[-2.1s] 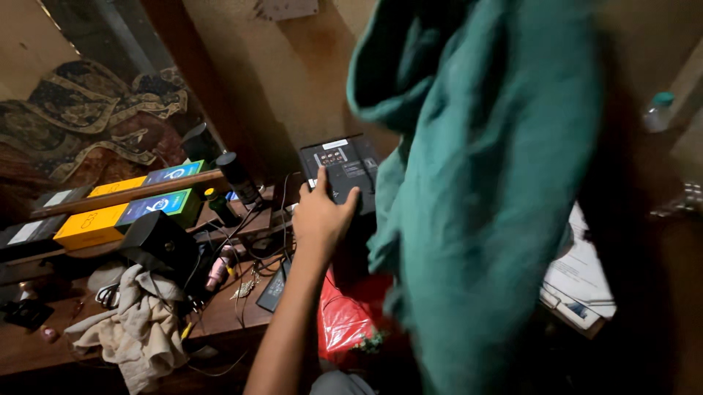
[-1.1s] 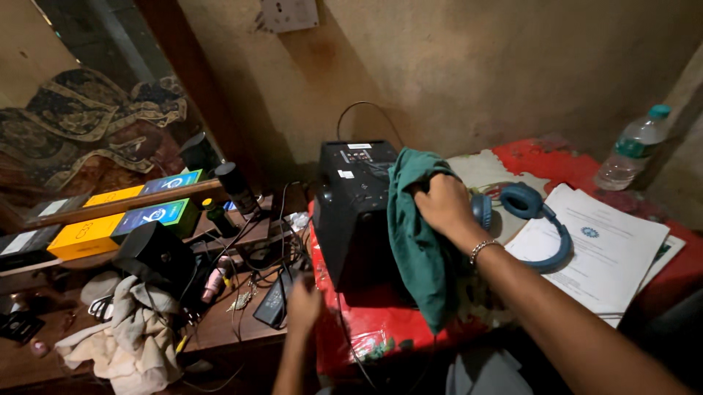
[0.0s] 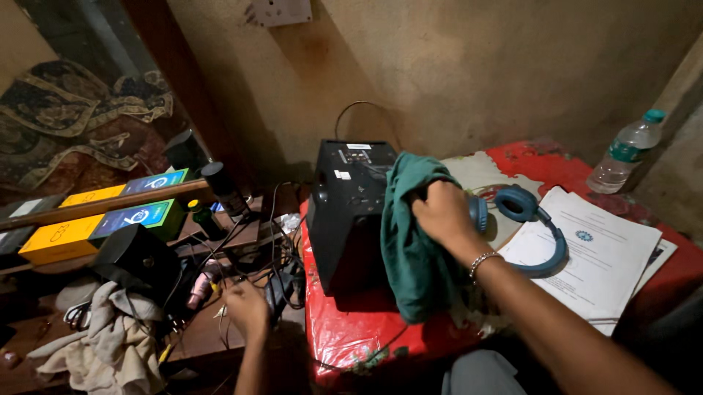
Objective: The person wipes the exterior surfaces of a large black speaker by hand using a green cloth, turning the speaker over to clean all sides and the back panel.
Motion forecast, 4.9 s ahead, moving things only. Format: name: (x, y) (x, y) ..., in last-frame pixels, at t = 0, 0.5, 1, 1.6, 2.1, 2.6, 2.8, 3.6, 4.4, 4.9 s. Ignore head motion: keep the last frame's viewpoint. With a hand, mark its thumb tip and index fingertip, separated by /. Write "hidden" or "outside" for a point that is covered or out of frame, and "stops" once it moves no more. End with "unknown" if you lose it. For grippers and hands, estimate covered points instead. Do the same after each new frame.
large black speaker: (354, 214) (334, 223) (325, 249) (325, 249) (325, 232) (318, 226) (315, 230) (334, 239) (332, 266) (332, 266)
green cloth: (417, 236) (387, 254) (391, 259) (435, 237) (435, 250) (401, 256) (392, 246) (384, 255) (381, 303) (380, 298)
black power cord with plug: (269, 327) (260, 317) (364, 175) (326, 144) (322, 161) (311, 237) (311, 237) hidden (274, 264) (273, 293)
left hand: (245, 281)/(248, 289) (263, 268)/(232, 270) (375, 178)/(355, 168) (286, 129)/(268, 145) (309, 193)/(265, 178) (286, 205)/(282, 223) (284, 223)/(286, 243) (311, 284)/(326, 294) (293, 268)/(265, 268) (296, 230)/(263, 228)
right hand: (415, 200)/(428, 203) (379, 213)/(393, 216) (391, 218)/(398, 217) (445, 200)/(454, 199) (444, 211)/(446, 210) (384, 245)/(379, 234) (378, 245)/(377, 228) (386, 297)/(390, 292) (368, 253)/(372, 247) (378, 257)/(351, 246)

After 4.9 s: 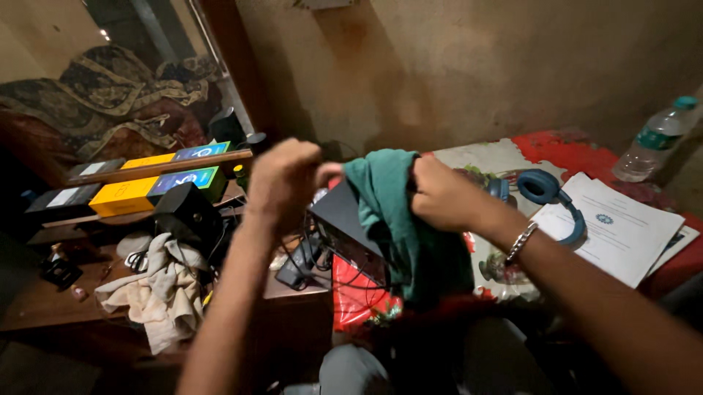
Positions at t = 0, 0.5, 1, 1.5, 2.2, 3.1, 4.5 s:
green cloth: (406, 228) (442, 236) (459, 243) (449, 243) (451, 249) (466, 241) (444, 310)
black power cord with plug: (335, 176) (379, 181) (331, 205) (394, 198) (451, 183) (300, 190) (424, 208)
left hand: (340, 170)/(313, 167) (369, 167)/(349, 154) (291, 155)/(260, 179) (387, 171)/(366, 176) (414, 172)/(404, 172) (300, 146)/(286, 160) (369, 133)/(365, 155)
right hand: (407, 193)/(384, 186) (448, 202)/(428, 191) (478, 198)/(463, 189) (460, 196)/(449, 180) (462, 205)/(474, 200) (539, 153)/(543, 160) (419, 220)/(426, 205)

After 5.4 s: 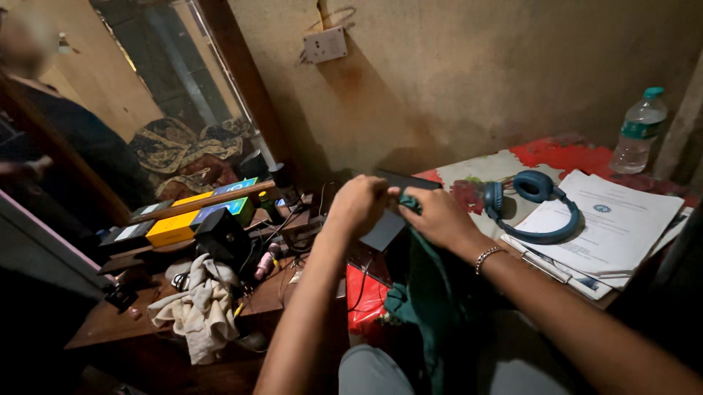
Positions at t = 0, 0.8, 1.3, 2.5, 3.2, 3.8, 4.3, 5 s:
green cloth: (426, 280) (431, 285) (430, 287) (435, 263) (430, 264) (421, 272) (422, 270) (428, 274)
black power cord with plug: (393, 197) (397, 202) (399, 205) (385, 190) (394, 196) (406, 213) (402, 215) (404, 218)
left hand: (396, 190)/(383, 196) (394, 194)/(383, 197) (399, 202)/(388, 203) (375, 175)/(360, 191) (380, 181)/(372, 198) (399, 211)/(395, 215) (402, 215)/(398, 212) (407, 217)/(404, 214)
right hand: (400, 206)/(402, 196) (406, 215)/(414, 211) (407, 217)/(413, 212) (441, 191)/(434, 184) (431, 198)/(432, 189) (414, 217)/(423, 209) (415, 210)/(407, 209) (415, 207)/(414, 206)

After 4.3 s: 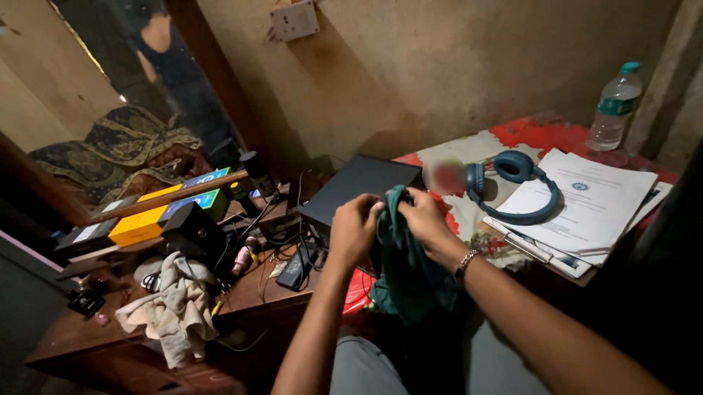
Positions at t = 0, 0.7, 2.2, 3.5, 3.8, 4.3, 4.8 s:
green cloth: (406, 261) (413, 264) (387, 296) (378, 316) (381, 313) stops
black power cord with plug: (383, 205) (387, 208) (355, 260) stops
left hand: (383, 206)/(379, 202) (388, 207)/(386, 204) (350, 267)/(352, 258) stops
right hand: (397, 199)/(389, 198) (397, 196)/(396, 195) (357, 246)/(361, 243) (359, 259)/(356, 253) (364, 254)/(359, 249) stops

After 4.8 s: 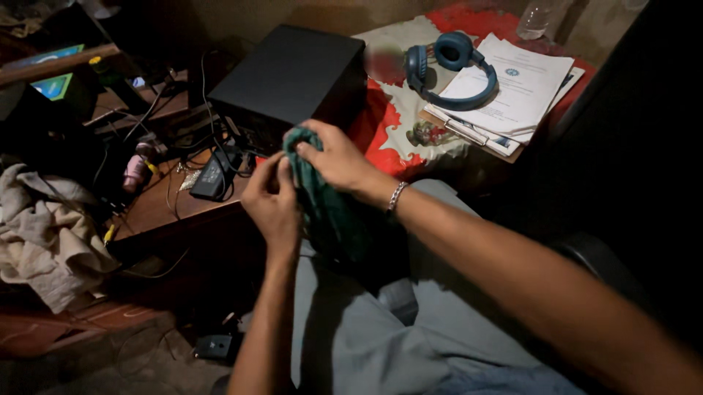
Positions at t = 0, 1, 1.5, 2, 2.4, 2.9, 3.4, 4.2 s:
large black speaker: (289, 90) (289, 90) (289, 90) (289, 90) (289, 90) (289, 90) (291, 94) outside
green cloth: (327, 208) (335, 213) (335, 219) (349, 217) (388, 169) (395, 153) stops
black power cord with plug: (283, 160) (292, 160) (298, 165) (304, 171) (259, 156) (249, 65) (247, 63) hidden
left hand: (289, 162)/(291, 154) (275, 167)/(297, 181) (286, 170)/(303, 191) (286, 172)/(297, 186) (255, 162)/(271, 168) (246, 70)/(244, 74) (269, 114)/(209, 127) outside
right hand: (299, 141)/(295, 141) (306, 145)/(303, 132) (310, 147)/(304, 142) (319, 159)/(322, 153) (385, 62)/(384, 52) (367, 57)/(388, 31) (339, 56)/(339, 77) outside

